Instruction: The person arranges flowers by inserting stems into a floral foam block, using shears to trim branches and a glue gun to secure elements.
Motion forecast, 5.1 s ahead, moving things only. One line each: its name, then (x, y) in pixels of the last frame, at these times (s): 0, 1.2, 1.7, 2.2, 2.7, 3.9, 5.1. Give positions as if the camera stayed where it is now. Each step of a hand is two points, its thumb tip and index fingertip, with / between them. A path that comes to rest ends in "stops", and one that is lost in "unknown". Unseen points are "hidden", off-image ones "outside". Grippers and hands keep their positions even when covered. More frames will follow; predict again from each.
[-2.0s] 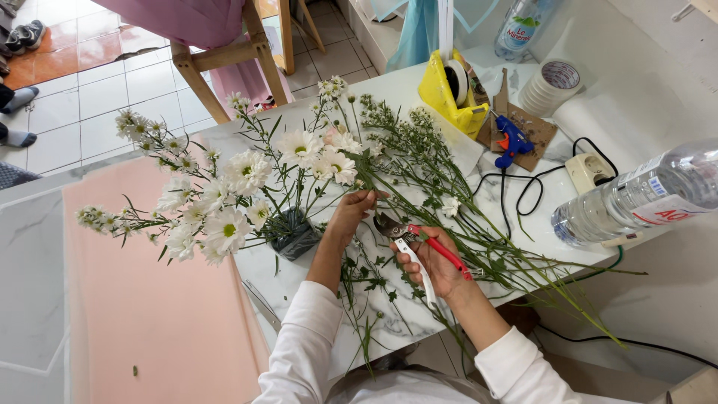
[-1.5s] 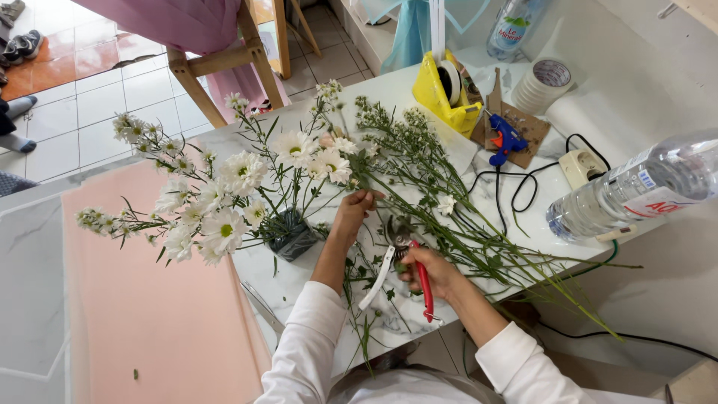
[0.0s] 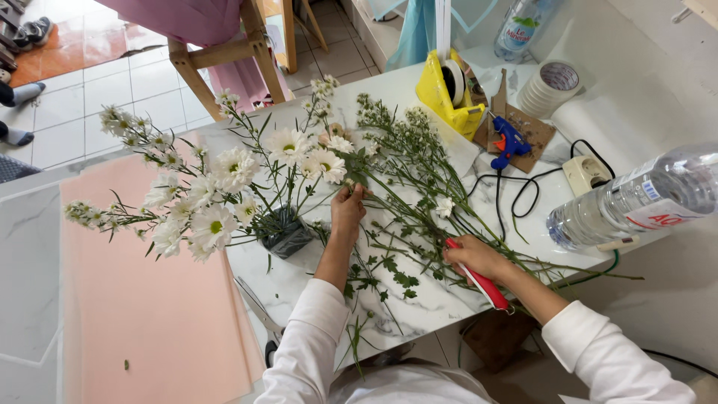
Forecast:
red and white pruning shears: (469, 267) (440, 226) (440, 226) (443, 233) (424, 283) (432, 223) (416, 227)
white daisy stem with large yellow-centred bloom: (346, 159) (379, 240) (366, 273) (320, 243) (280, 235) (297, 239) (304, 181)
left hand: (360, 182)/(366, 189) (371, 257)/(360, 232) (374, 273)/(375, 272) (352, 243)/(354, 241) (299, 229)/(307, 221) (318, 245)/(323, 238) (299, 237)/(268, 219)
right hand: (442, 259)/(446, 265) (399, 252)/(395, 249) (385, 262)/(377, 252) (427, 255)/(459, 225) (419, 278)/(410, 281) (417, 235)/(440, 203) (276, 208)/(272, 206)

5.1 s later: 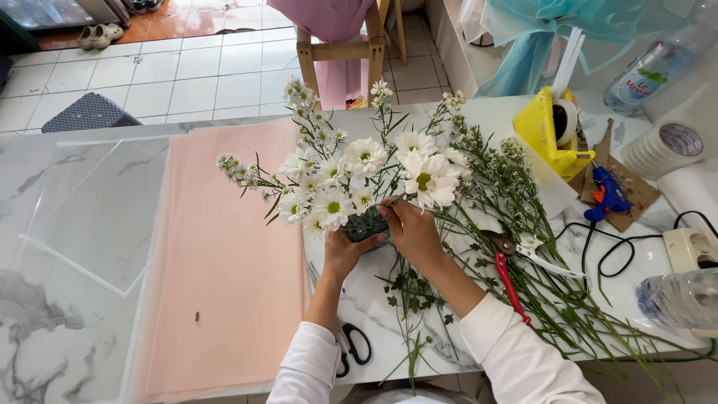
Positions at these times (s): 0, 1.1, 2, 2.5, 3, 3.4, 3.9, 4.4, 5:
red and white pruning shears: (515, 257) (515, 257) (544, 259) (546, 304) (534, 260) stops
white daisy stem with large yellow-centred bloom: (417, 186) (447, 188) (487, 190) (503, 175) (524, 196) (471, 240) (452, 194) (401, 184) (404, 182)
left hand: (381, 238)/(352, 213) (372, 252)/(334, 232) (492, 227)/(484, 243) (511, 219)/(507, 229) (525, 248)/(512, 262) (468, 272)/(462, 279) (375, 254)/(330, 233) (374, 245)/(355, 216) (376, 243)/(358, 213)
right hand: (384, 206)/(379, 203) (398, 218)/(394, 223) (529, 275)/(542, 240) (548, 298)/(542, 311) (516, 280)/(551, 251) (458, 295)/(450, 287) (391, 216)/(390, 214) (378, 211)/(374, 209) (381, 207)/(380, 210)

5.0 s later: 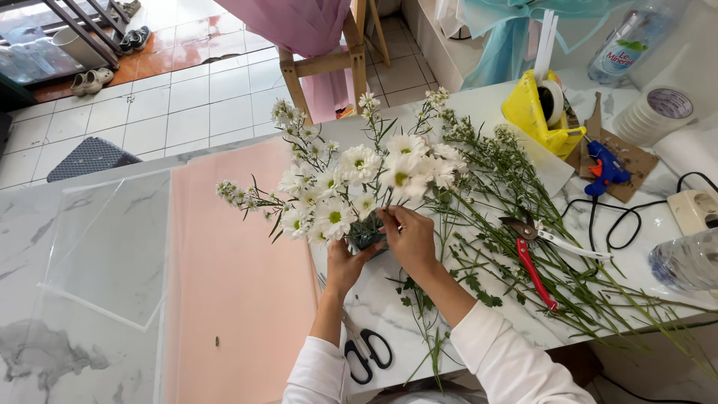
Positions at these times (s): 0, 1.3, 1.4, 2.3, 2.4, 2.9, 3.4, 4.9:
white daisy stem with small side bud: hidden hidden hidden hidden hidden (449, 196) (482, 189) (464, 152)
left hand: (381, 247)/(360, 220) (378, 251)/(358, 224) (379, 251)/(358, 223) (379, 249)/(352, 220) (378, 253)/(343, 233) (428, 279)/(432, 277) (475, 238)/(481, 231) (492, 209)/(482, 202)
right hand: (381, 211)/(380, 214) (381, 216)/(380, 220) (381, 217)/(380, 220) (395, 229)/(398, 217) (431, 228)/(429, 224) (437, 257)/(443, 263) (477, 279)/(475, 287) (542, 263)/(556, 232)

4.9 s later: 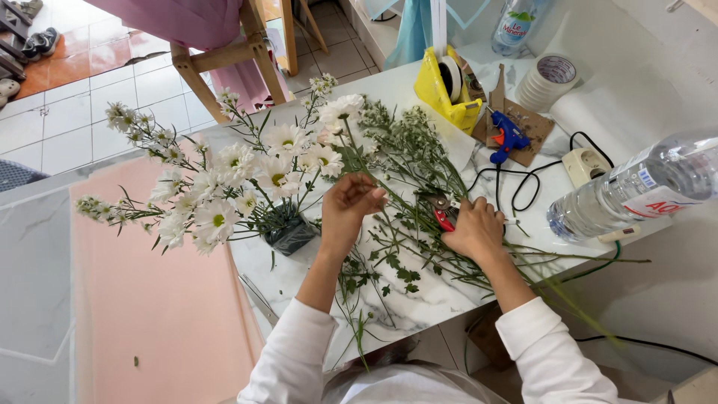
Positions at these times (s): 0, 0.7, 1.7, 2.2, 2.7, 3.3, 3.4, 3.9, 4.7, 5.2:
red and white pruning shears: (451, 218) (434, 251) (444, 225) stops
white daisy stem with small side bud: (349, 137) (366, 133) (411, 200) (374, 186) (357, 180) (355, 172) (350, 171) (336, 191) (296, 211) (223, 281)
left hand: (383, 190)/(376, 184) (393, 177)/(384, 175) (409, 243)/(404, 236) unknown
right hand: (453, 235)/(465, 203) (436, 241)/(437, 255) (406, 266)/(401, 259) (353, 249)/(356, 256) (335, 250)/(334, 249) (305, 228)/(301, 226) (302, 224)/(299, 224) (303, 215)/(295, 217) (286, 236)/(297, 226) (264, 249)/(260, 249)

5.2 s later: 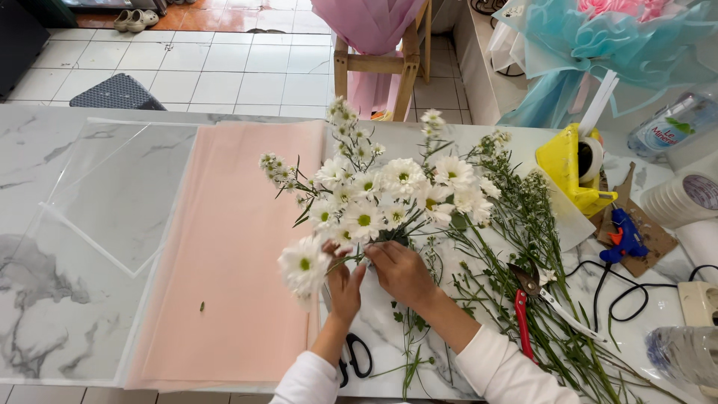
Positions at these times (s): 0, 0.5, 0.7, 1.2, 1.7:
white daisy stem with small side bud: (317, 267) (296, 259) (278, 252) (287, 237) (290, 235)
left hand: (372, 263)/(351, 250) (362, 248)/(365, 245) stops
right hand: (369, 254)/(365, 252) (395, 251)/(392, 248) (408, 241)/(424, 235) (392, 237)/(405, 219) (392, 241)/(407, 221)

